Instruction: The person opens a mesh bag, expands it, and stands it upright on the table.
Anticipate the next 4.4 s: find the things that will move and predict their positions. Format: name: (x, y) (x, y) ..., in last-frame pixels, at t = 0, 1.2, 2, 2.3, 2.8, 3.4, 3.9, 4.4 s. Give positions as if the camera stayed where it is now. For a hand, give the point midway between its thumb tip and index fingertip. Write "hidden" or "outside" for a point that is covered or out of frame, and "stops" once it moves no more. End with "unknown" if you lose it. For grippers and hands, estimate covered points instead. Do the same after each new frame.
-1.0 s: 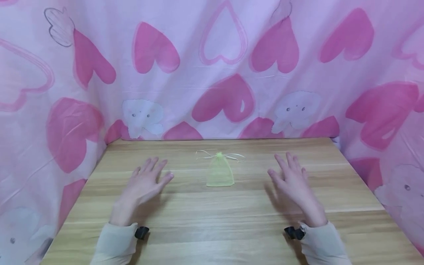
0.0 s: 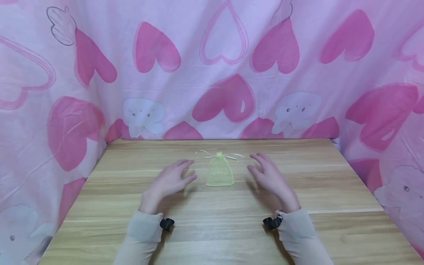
yellow mesh drawstring bag: (220, 172) (219, 174) (215, 168) (213, 168) (217, 166) (218, 161) (219, 156) (218, 159)
left hand: (195, 168) (214, 162) (216, 149) (214, 149) (216, 150) (217, 148) stops
right hand: (251, 161) (228, 155) (223, 150) (220, 150) (222, 148) (225, 147) stops

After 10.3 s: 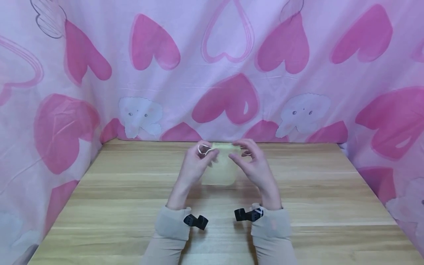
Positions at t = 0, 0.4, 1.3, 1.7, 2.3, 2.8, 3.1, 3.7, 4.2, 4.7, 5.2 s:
yellow mesh drawstring bag: (221, 164) (219, 164) (224, 178) (226, 178) (218, 178) (220, 171) (221, 173) (216, 170) (218, 172) (220, 173) (220, 180)
left hand: (217, 151) (217, 149) (220, 162) (219, 167) (214, 165) (218, 164) (218, 164) (212, 162) (219, 161) (214, 164) (207, 162)
right hand: (232, 151) (229, 156) (226, 161) (231, 161) (233, 165) (229, 165) (234, 164) (229, 168) (224, 166) (230, 166) (237, 161)

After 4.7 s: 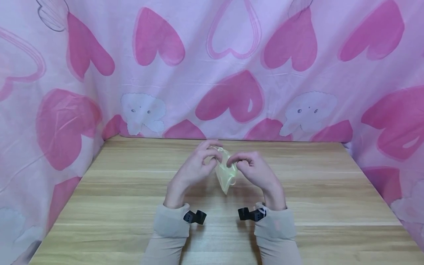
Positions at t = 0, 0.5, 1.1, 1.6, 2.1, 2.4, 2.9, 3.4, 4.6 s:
yellow mesh drawstring bag: (225, 172) (225, 179) (220, 176) (222, 178) (219, 170) (221, 164) (220, 162) (223, 160) (233, 154)
left hand: (219, 163) (211, 160) (212, 160) (207, 160) (208, 157) (209, 154) (209, 150) (206, 137) (221, 148)
right hand: (234, 165) (242, 160) (236, 162) (239, 161) (234, 152) (226, 159) (224, 164) (231, 159) (246, 149)

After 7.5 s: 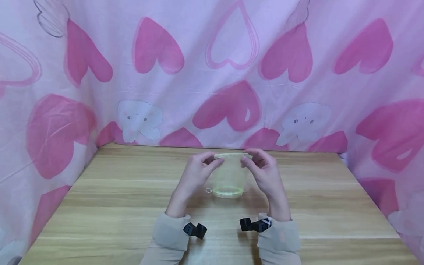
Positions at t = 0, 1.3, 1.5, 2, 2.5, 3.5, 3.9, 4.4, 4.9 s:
yellow mesh drawstring bag: (228, 174) (227, 181) (228, 181) (225, 180) (226, 184) (223, 185) (222, 183) (229, 169) (216, 159)
left hand: (224, 162) (221, 159) (221, 158) (220, 157) (221, 158) (222, 158) (221, 157) stops
right hand: (244, 157) (241, 161) (241, 161) (240, 159) (240, 161) (241, 159) (239, 162) (241, 157) (218, 165)

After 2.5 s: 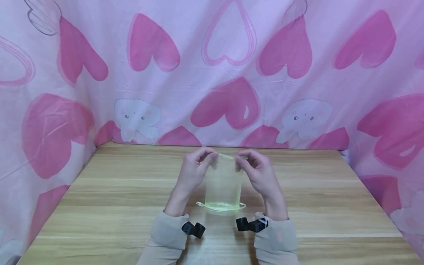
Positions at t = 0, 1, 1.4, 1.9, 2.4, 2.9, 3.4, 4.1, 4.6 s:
yellow mesh drawstring bag: (223, 183) (220, 184) (219, 182) (226, 167) (213, 157) (212, 158) (217, 158) stops
right hand: (238, 160) (238, 158) (236, 160) (238, 155) (214, 164) (215, 164) (219, 156) (221, 160) (224, 158)

